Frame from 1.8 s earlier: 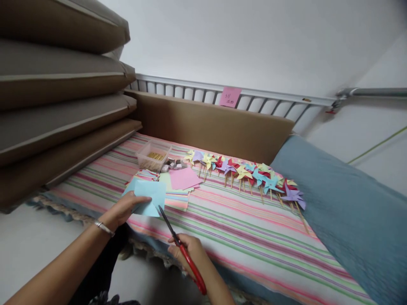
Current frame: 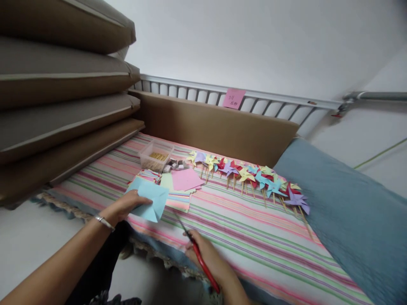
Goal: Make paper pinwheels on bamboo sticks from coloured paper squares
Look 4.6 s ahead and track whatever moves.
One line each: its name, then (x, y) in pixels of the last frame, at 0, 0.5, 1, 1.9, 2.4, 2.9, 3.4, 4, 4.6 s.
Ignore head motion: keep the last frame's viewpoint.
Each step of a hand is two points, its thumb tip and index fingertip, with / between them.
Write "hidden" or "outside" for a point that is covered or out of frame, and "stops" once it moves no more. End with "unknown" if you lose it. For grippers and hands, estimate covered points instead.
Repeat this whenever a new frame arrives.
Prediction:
light blue paper square (pinwheel): (152, 201) (173, 234) (176, 215) (155, 200) (158, 202) (159, 201) (152, 202) (176, 225) (170, 212)
red-handled scissors: (194, 244) (196, 228) (199, 226) (184, 249) (184, 248) (185, 248) (200, 247) (199, 224) (202, 226)
left hand: (154, 201)/(154, 199) (175, 230)/(176, 229) (181, 218)/(181, 213) (157, 202)/(157, 198) (160, 203)/(160, 200) (161, 202)/(160, 200) (154, 203)/(153, 200) (172, 213)/(176, 213) (173, 211)/(173, 205)
right hand: (187, 250)/(183, 239) (186, 233)/(187, 217) (187, 223)/(190, 214) (170, 252)/(169, 246) (170, 249)/(170, 246) (171, 249)/(171, 247) (192, 252)/(187, 242) (189, 225)/(191, 213) (193, 221)/(195, 213)

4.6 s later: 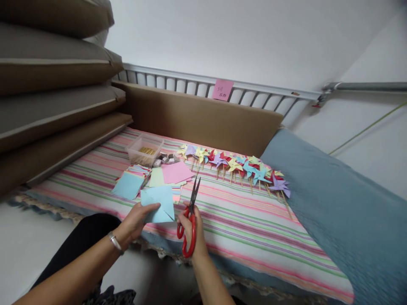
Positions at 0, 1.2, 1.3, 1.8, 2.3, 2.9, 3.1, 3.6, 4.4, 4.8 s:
light blue paper square (pinwheel): (158, 205) (146, 196) (146, 195) (147, 195) (137, 190) (163, 215) (171, 218) (171, 209) (172, 205) (158, 215)
red-handled scissors: (190, 216) (173, 237) (173, 236) (173, 237) (198, 221) (213, 210) stops
left hand: (161, 204)/(162, 199) (150, 196)/(150, 193) (150, 195)/(150, 193) (150, 196)/(150, 193) (141, 190)/(139, 187) (166, 214)/(168, 210) (172, 218)/(175, 214) (168, 209)/(165, 211) (156, 197)/(165, 212) (158, 207)/(160, 209)
right hand: (181, 212)/(184, 204) (160, 238)/(161, 238) (159, 238)/(161, 238) (160, 238)/(161, 239) (198, 223)/(193, 209) (182, 206)/(178, 209) (175, 210)/(175, 205) (185, 202)/(187, 194) (181, 216)/(175, 211) (168, 230)/(157, 227)

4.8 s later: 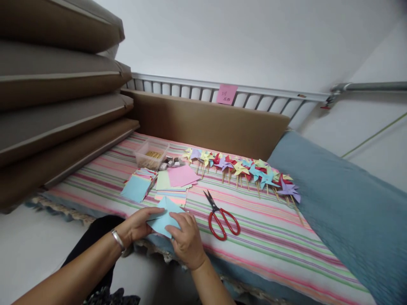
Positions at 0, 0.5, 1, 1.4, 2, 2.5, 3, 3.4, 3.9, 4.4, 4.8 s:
light blue paper square (pinwheel): (165, 217) (164, 211) (170, 218) (171, 218) (169, 219) (173, 233) (179, 223) (181, 220) (172, 215) (166, 212) (172, 215)
left hand: (165, 209)/(167, 211) (166, 207)/(165, 208) (171, 218)/(167, 219) (173, 220)/(171, 221) (170, 225)/(168, 219) (172, 233)/(175, 223) (174, 216)/(175, 213) (180, 221)/(181, 220) (172, 214)/(170, 216) (166, 213)/(165, 213) (170, 220)/(173, 218)
right hand: (175, 232)/(165, 229) (169, 229)/(165, 228) (171, 226)/(172, 229) (173, 225)/(173, 228) (174, 224)/(175, 222) (173, 232)/(174, 216) (180, 221)/(184, 207) (183, 217)/(188, 206) (183, 218)/(187, 205) (174, 226)/(168, 226) (174, 222)/(173, 225)

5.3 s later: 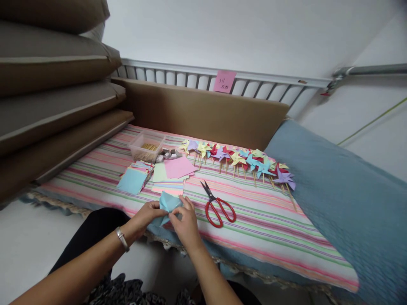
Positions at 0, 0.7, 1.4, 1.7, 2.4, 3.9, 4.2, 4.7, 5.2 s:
light blue paper square (pinwheel): (169, 208) (170, 223) (176, 218) (176, 212) (173, 184) (171, 169) (172, 171) stops
left hand: (170, 212)/(172, 211) (170, 226)/(170, 225) (170, 212)/(172, 205) (175, 213)/(178, 212) (172, 181)/(170, 182) (172, 168)/(172, 169) (174, 170)/(173, 170) stops
right hand: (172, 214)/(171, 216) (173, 222)/(176, 197) (174, 215)/(177, 203) (176, 209)/(181, 200) (188, 192)/(187, 182) (173, 173)/(173, 174) (174, 173)/(175, 174) stops

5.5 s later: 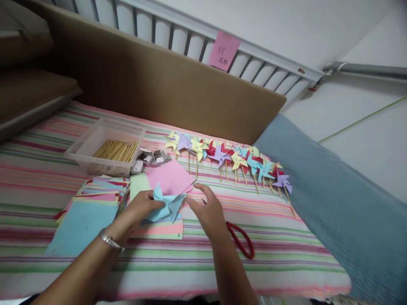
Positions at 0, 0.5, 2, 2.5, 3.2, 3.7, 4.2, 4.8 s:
light blue paper square (pinwheel): (167, 207) (174, 220) (158, 196) (157, 196) (163, 203) (164, 203) (163, 201) (167, 207)
left hand: (168, 204)/(167, 204) (174, 225)/(180, 211) (161, 192)/(157, 195) (161, 193)/(155, 196) (168, 202)/(166, 202) (171, 203)/(170, 201) (168, 200)/(167, 200) (172, 206)/(171, 206)
right hand: (187, 200)/(190, 187) (183, 225)/(175, 195) (171, 209)/(170, 192) (172, 212)/(164, 209) (171, 205)/(169, 208) (174, 204)/(172, 208) (176, 199)/(176, 198) (171, 207)/(175, 212)

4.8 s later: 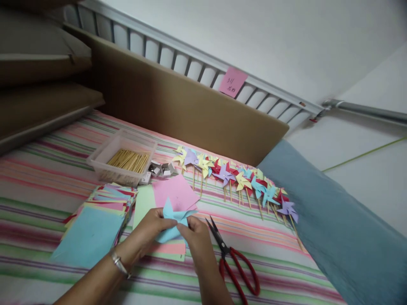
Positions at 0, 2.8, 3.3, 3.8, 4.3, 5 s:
light blue paper square (pinwheel): (174, 222) (137, 187) (151, 194) (151, 191) (153, 194) (158, 199)
left hand: (180, 221)/(178, 221) (139, 189)/(136, 185) (153, 196)/(150, 194) (154, 193)/(149, 193) (156, 196)/(151, 194) (161, 200)/(157, 199)
right hand: (177, 223)/(181, 229) (188, 221)/(184, 223) (182, 227)/(178, 230) (187, 223)/(181, 221) (177, 229)/(172, 227) (185, 217)/(181, 220)

